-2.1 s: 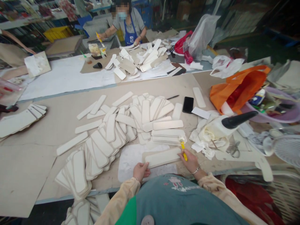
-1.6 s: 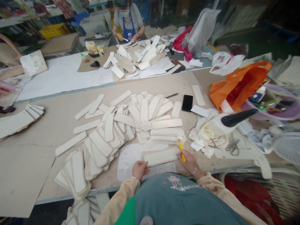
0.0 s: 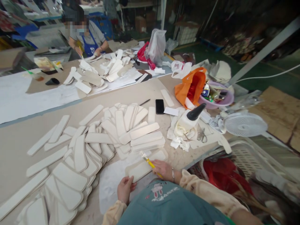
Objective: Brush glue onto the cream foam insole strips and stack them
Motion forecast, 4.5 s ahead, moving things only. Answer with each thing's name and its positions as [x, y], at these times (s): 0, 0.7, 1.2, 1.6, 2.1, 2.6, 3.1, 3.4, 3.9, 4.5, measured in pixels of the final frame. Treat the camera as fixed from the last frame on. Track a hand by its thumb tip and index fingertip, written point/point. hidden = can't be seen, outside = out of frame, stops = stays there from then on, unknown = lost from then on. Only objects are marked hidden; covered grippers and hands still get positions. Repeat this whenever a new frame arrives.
yellow glue brush: [150, 164] [171, 155] [162, 162] [177, 171] [190, 173] [188, 171] [190, 172] [197, 165] [210, 153] [199, 151]
cream foam strip with beige backing: [144, 166] [145, 167] [144, 170] [160, 181] [172, 185] [167, 179] [153, 168] [154, 168] [168, 168] [161, 172]
left hand: [134, 176]/[131, 180] [130, 175]/[127, 179] [120, 159]/[117, 160] [143, 170]/[141, 153] [159, 170]/[155, 152] [148, 159]/[143, 147] [127, 150]/[122, 144] [124, 160]/[121, 152] [136, 180]/[135, 172] [133, 182]/[132, 180]
right hand: [156, 172]/[154, 173] [169, 160]/[170, 160] [155, 175]/[164, 167] [167, 177]/[177, 174] [180, 181]/[190, 177] [180, 181]/[190, 176] [183, 180]/[192, 174] [189, 176]/[197, 168] [201, 160]/[207, 153] [192, 161]/[198, 153]

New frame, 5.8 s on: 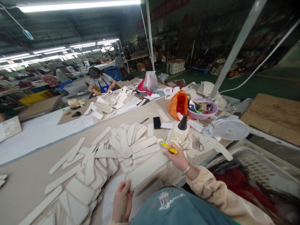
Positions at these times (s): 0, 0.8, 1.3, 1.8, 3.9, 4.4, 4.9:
yellow glue brush: [169, 148] [164, 155] [160, 161] [143, 176] hidden hidden [159, 172]
cream foam strip with beige backing: [147, 170] [147, 175] [145, 178] [144, 178] [35, 188] [56, 176] [64, 175]
left hand: [130, 181]/[129, 184] [130, 184]/[132, 187] [130, 184]/[131, 184] [131, 185]/[131, 187] [10, 189]/[8, 191] [37, 183]/[35, 186] [62, 169]/[61, 171]
right hand: [164, 152]/[169, 151] [161, 160]/[165, 158] [158, 166]/[158, 165] [145, 184]/[144, 184] unknown

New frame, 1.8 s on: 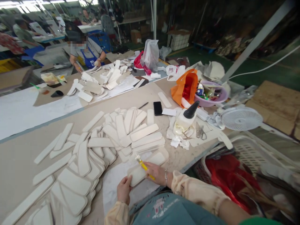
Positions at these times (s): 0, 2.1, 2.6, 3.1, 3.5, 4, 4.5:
yellow glue brush: [145, 167] hidden hidden [166, 167] [171, 162] [166, 144] [169, 154]
cream foam strip with beige backing: [145, 167] [7, 192] [42, 168] [52, 166] stops
left hand: [132, 176]/[133, 177] outside [17, 177]/[15, 181] [48, 161]/[47, 162] [128, 180]/[124, 167] [134, 184]/[126, 173] [136, 186]/[129, 170]

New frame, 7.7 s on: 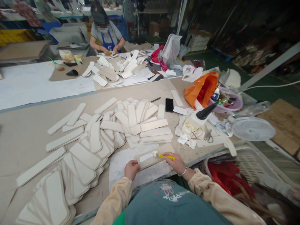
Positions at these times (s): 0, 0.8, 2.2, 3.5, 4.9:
yellow glue brush: [165, 156] [154, 165] [153, 161] [174, 153] [185, 153]
right hand: [166, 157]/[163, 156] [155, 166]/[152, 164] [154, 162]/[151, 161] [176, 153]/[173, 152] [186, 155]/[183, 152]

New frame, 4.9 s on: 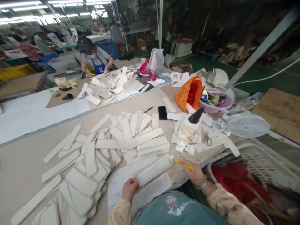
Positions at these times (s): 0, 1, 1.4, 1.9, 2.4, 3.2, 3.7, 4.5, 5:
yellow glue brush: [182, 164] [198, 165] [197, 167] [200, 164] [186, 166] [171, 156] [169, 154] [166, 158] [176, 155]
cream foam strip: [150, 136] [153, 133] [153, 133] [149, 137] [170, 182] [155, 171] [153, 169] [153, 169] [156, 168]
left hand: [138, 182]/[137, 184] [143, 141]/[145, 140] [143, 139]/[145, 138] [141, 147]/[142, 147] [156, 194]/[156, 194] [140, 179]/[139, 183] [140, 178]/[138, 184] [141, 176]/[137, 178] [141, 177]/[137, 179]
right hand: [183, 166]/[180, 163] [199, 172]/[195, 168] [196, 174]/[192, 170] [196, 170]/[195, 169] [181, 171]/[187, 172] [169, 159]/[171, 161] [167, 158]/[168, 160] [170, 164]/[167, 166] [175, 161]/[175, 162]

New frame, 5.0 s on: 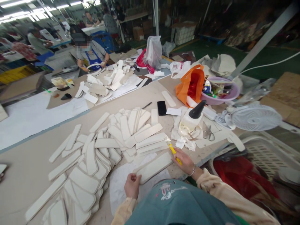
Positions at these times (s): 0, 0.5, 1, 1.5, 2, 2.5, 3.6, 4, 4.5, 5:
yellow glue brush: [174, 153] [176, 153] [182, 153] [192, 146] [194, 138] [191, 134] [190, 129] [194, 124] [195, 124] [188, 133]
cream foam strip: [154, 167] [146, 177] [145, 166] [149, 166] [150, 165] [157, 165] [154, 171] [158, 168] [161, 168] [161, 168]
beige backing strip: [154, 167] [146, 178] [145, 166] [149, 166] [150, 165] [157, 165] [153, 171] [158, 168] [161, 168] [161, 168]
left hand: [140, 175]/[136, 177] [138, 173]/[135, 172] [112, 160]/[112, 154] [117, 167]/[117, 160] [124, 175]/[123, 167] [126, 188]/[130, 177] unknown
right hand: [174, 159]/[173, 160] [172, 164]/[170, 157] [171, 168]/[179, 158] [180, 157]/[187, 151] [183, 145]/[189, 143] [181, 142]/[187, 137] [179, 138]/[187, 134] [183, 136]/[189, 130] [183, 133]/[189, 129] [178, 139]/[183, 135]

